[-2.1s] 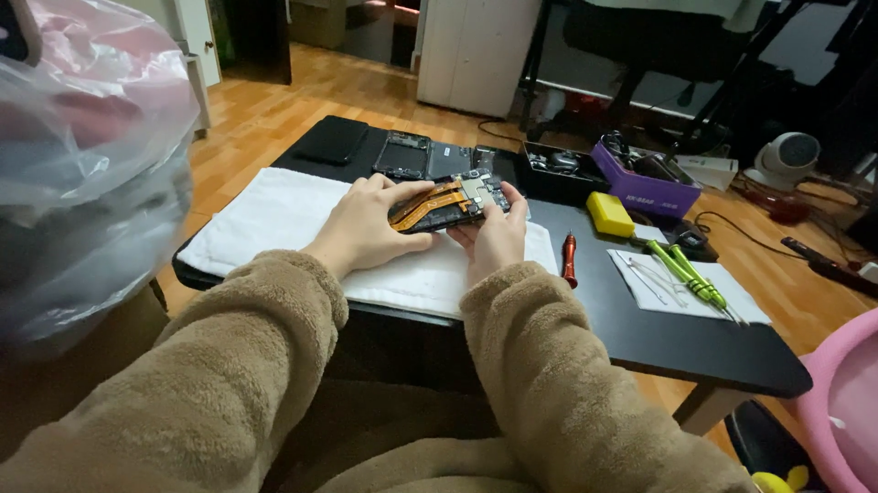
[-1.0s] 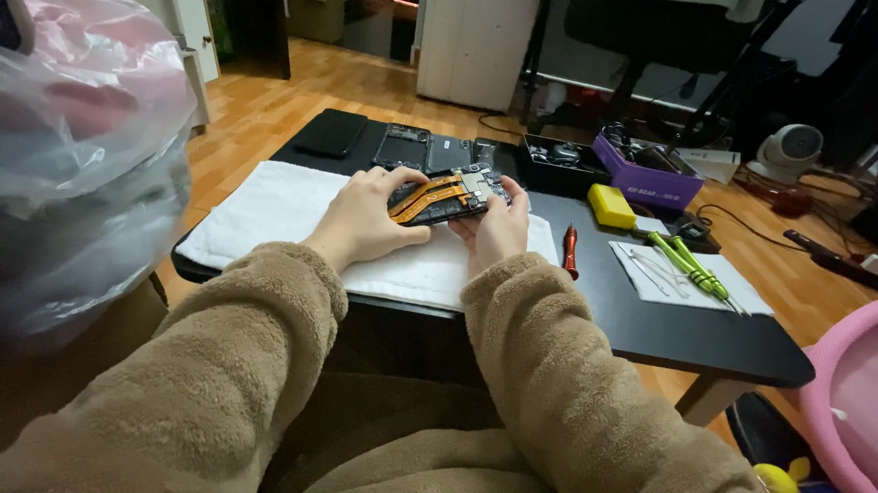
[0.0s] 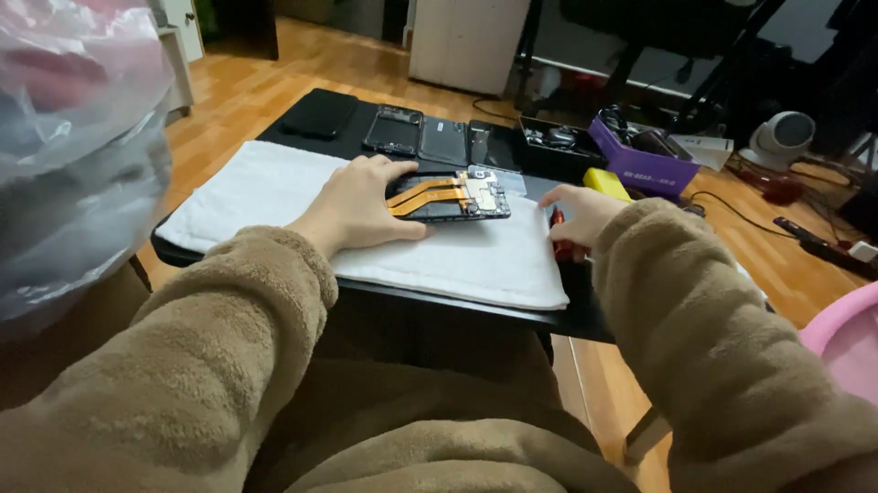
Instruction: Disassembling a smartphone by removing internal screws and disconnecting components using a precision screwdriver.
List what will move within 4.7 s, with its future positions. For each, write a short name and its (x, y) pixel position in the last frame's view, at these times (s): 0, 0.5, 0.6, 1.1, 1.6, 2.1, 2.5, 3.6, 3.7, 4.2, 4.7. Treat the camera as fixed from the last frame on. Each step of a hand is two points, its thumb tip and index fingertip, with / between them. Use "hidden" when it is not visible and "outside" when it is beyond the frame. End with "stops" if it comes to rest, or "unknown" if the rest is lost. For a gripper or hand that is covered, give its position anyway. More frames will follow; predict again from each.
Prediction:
opened smartphone body: (439, 197) (441, 206) (440, 208) (432, 220) stops
red precision screwdriver: (558, 233) (546, 120) (534, 111) (526, 164) (543, 170) (542, 177) (558, 177) (523, 172) stops
orange flex cable: (427, 199) (432, 205) (431, 207) (423, 221) stops
orange flex cable: (423, 188) (428, 195) (427, 198) (418, 215) stops
left hand: (428, 233)/(415, 169) (439, 239)/(420, 171) (440, 241)/(421, 175) (304, 104)/(370, 131) (310, 106)/(367, 134) (315, 104)/(381, 159) (337, 108)/(389, 169) (343, 112)/(392, 171) stops
right hand: (552, 235)/(541, 206) (568, 160)/(560, 112) (545, 149)/(544, 121) (529, 145)/(497, 166) (513, 153)/(512, 156) (506, 164)/(518, 181) (541, 156)/(534, 181) (500, 147)/(493, 202) (499, 146)/(492, 203) (497, 145)/(492, 205) (491, 149)/(488, 204)

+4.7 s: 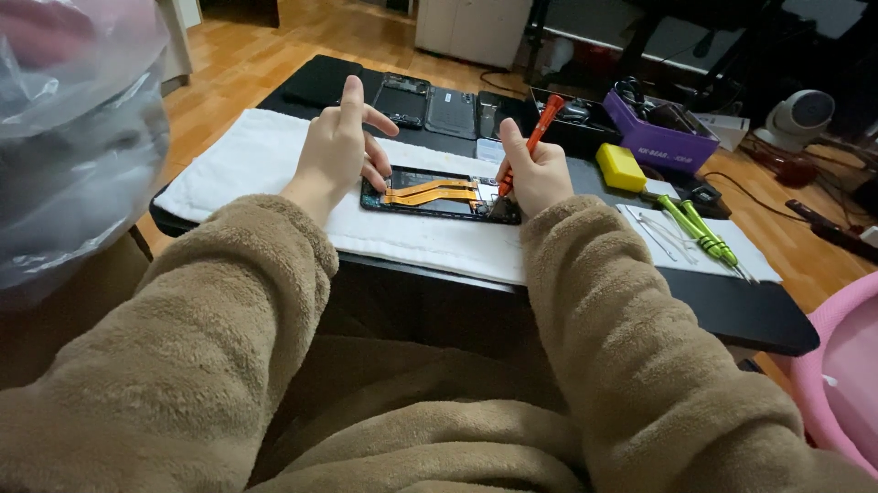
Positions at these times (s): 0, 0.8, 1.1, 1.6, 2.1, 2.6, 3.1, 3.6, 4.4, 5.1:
red precision screwdriver: (531, 144) (539, 143) (541, 144) (542, 147) (542, 150) (532, 158) (441, 196) (438, 210) stops
left hand: (353, 78)/(400, 139) (404, 117)/(405, 139) (452, 188)/(430, 161) (445, 222)/(437, 161) (441, 210)/(429, 157) (404, 143)/(420, 134) (385, 165)/(400, 149) (382, 166)/(405, 157) (380, 165)/(407, 158) (380, 164)/(407, 164)
right hand: (504, 120)/(499, 179) (512, 119)/(501, 174) (514, 118)/(502, 172) (520, 118)/(504, 171) (517, 114)/(494, 157) (489, 140)/(488, 147) (399, 190)/(398, 177) (399, 205)/(403, 194) (393, 210)/(396, 198) (404, 199)/(398, 190)

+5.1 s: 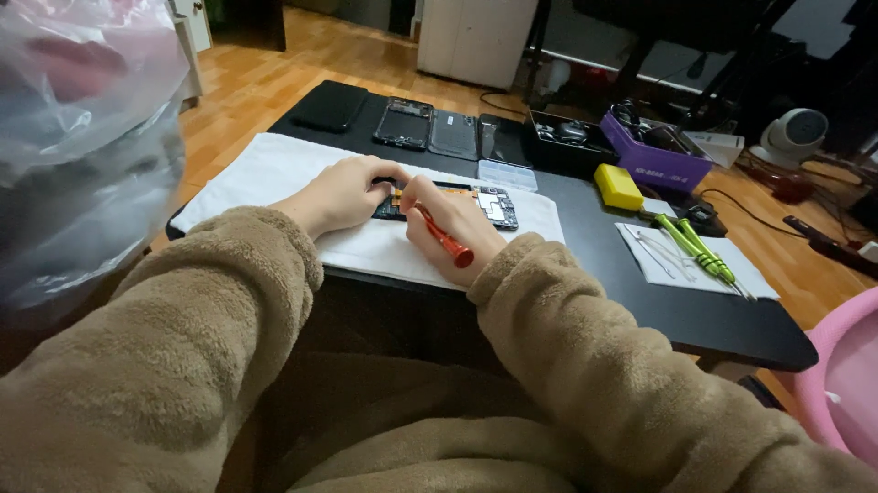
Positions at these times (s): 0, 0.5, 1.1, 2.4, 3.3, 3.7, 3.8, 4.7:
red precision screwdriver: (439, 233) (455, 227) (513, 214) (529, 227) (524, 237) (537, 230) (537, 227) (534, 222)
left hand: (386, 187)/(412, 186) (389, 188)/(417, 194) (385, 191)/(411, 192) (477, 204)/(486, 199) (475, 210)/(496, 197) (473, 211)/(493, 184) (472, 210)/(491, 186) (470, 210)/(487, 193)
right hand: (410, 221)/(404, 212) (427, 218)/(429, 189) (480, 221)/(491, 182) (494, 220)/(492, 209) (490, 223)/(491, 212) (499, 217)/(498, 206) (499, 218)/(498, 206) (499, 210)/(493, 204)

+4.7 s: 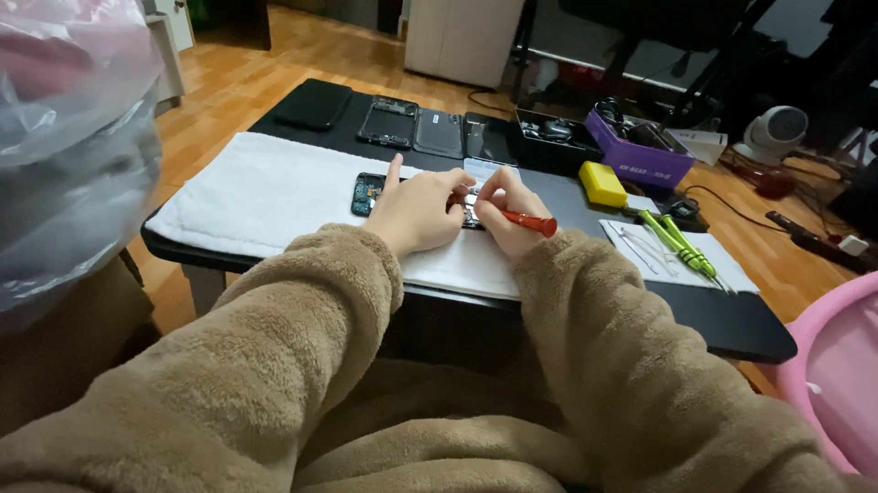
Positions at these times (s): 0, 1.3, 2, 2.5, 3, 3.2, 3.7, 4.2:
orange flex cable: hidden (421, 201) (420, 202) (422, 160) (438, 127) (442, 119) (438, 126) (433, 134)
left hand: (455, 207)/(472, 190) (381, 214)/(371, 210) (388, 191)/(379, 193) (403, 151)/(396, 159) (431, 128)/(427, 126) (443, 130)/(441, 123) (421, 130)/(413, 128) (404, 83)/(399, 82)

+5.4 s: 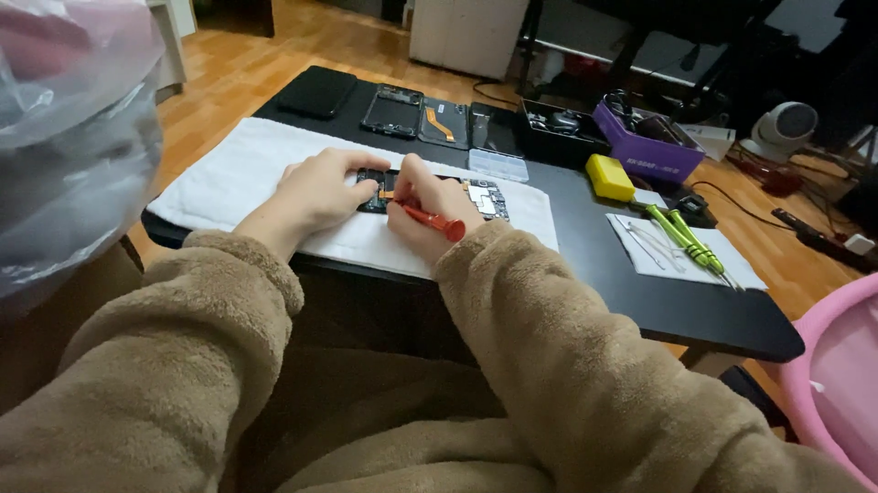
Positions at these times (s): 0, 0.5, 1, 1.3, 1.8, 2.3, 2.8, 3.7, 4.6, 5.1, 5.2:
red precision screwdriver: (428, 219) (419, 229) (450, 203) (532, 182) (518, 197) (505, 208) (499, 210) (510, 204) (507, 202) (489, 198) (486, 199)
orange flex cable: (388, 194) (388, 194) (388, 194) (388, 194) (388, 194) hidden hidden (422, 187) (429, 105) (423, 97) (421, 103)
left hand: (371, 181)/(390, 166) (370, 185)/(390, 183) (373, 183)/(394, 180) (417, 169)/(432, 162) (446, 188)/(459, 182) (447, 183)/(460, 183) (444, 185)/(457, 187) (389, 208)/(387, 194) (433, 130)/(425, 131) (426, 127)/(415, 127) (424, 129)/(417, 134)
right hand: (394, 210)/(394, 198) (383, 212)/(390, 197) (409, 195)/(413, 186) (488, 179)/(487, 175) (483, 190)/(481, 183) (475, 198)/(474, 191) (470, 194)/(473, 187) (478, 189)/(479, 182) (474, 187)/(478, 184) (463, 183)/(470, 178) (460, 183)/(468, 180)

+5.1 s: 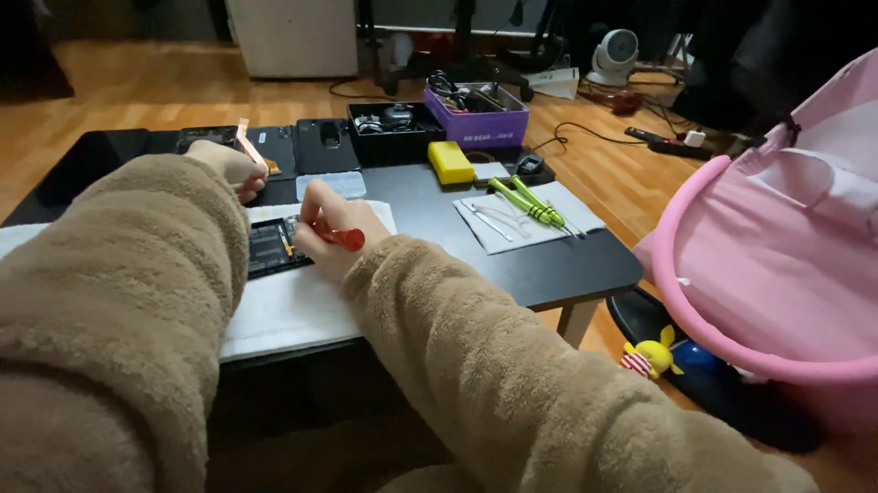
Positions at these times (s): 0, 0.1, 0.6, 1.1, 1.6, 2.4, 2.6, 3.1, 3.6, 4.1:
red precision screwdriver: (333, 236) (331, 238) (327, 245) (334, 242) (370, 232) (365, 232) (365, 234) (364, 246) (361, 258) (372, 237)
orange flex cable: (248, 142) (249, 149) (254, 162) (260, 166) stops
left hand: (266, 172)/(254, 176) (265, 174)/(258, 181) (268, 181)/(263, 188) (265, 190)/(257, 193) (260, 241)/(258, 221) (282, 253)/(278, 233) (288, 254)/(299, 223) (280, 256)/(311, 245) (282, 256)/(313, 244) (295, 251)/(305, 239)
right hand: (298, 231)/(305, 223) (295, 232)/(304, 226) (291, 240)/(302, 231) (296, 242)/(304, 232) (323, 242)/(319, 234) (328, 250)/(316, 245) (327, 249)/(316, 244) (323, 250)/(313, 246) (320, 246)/(311, 242) (331, 236)/(325, 229)

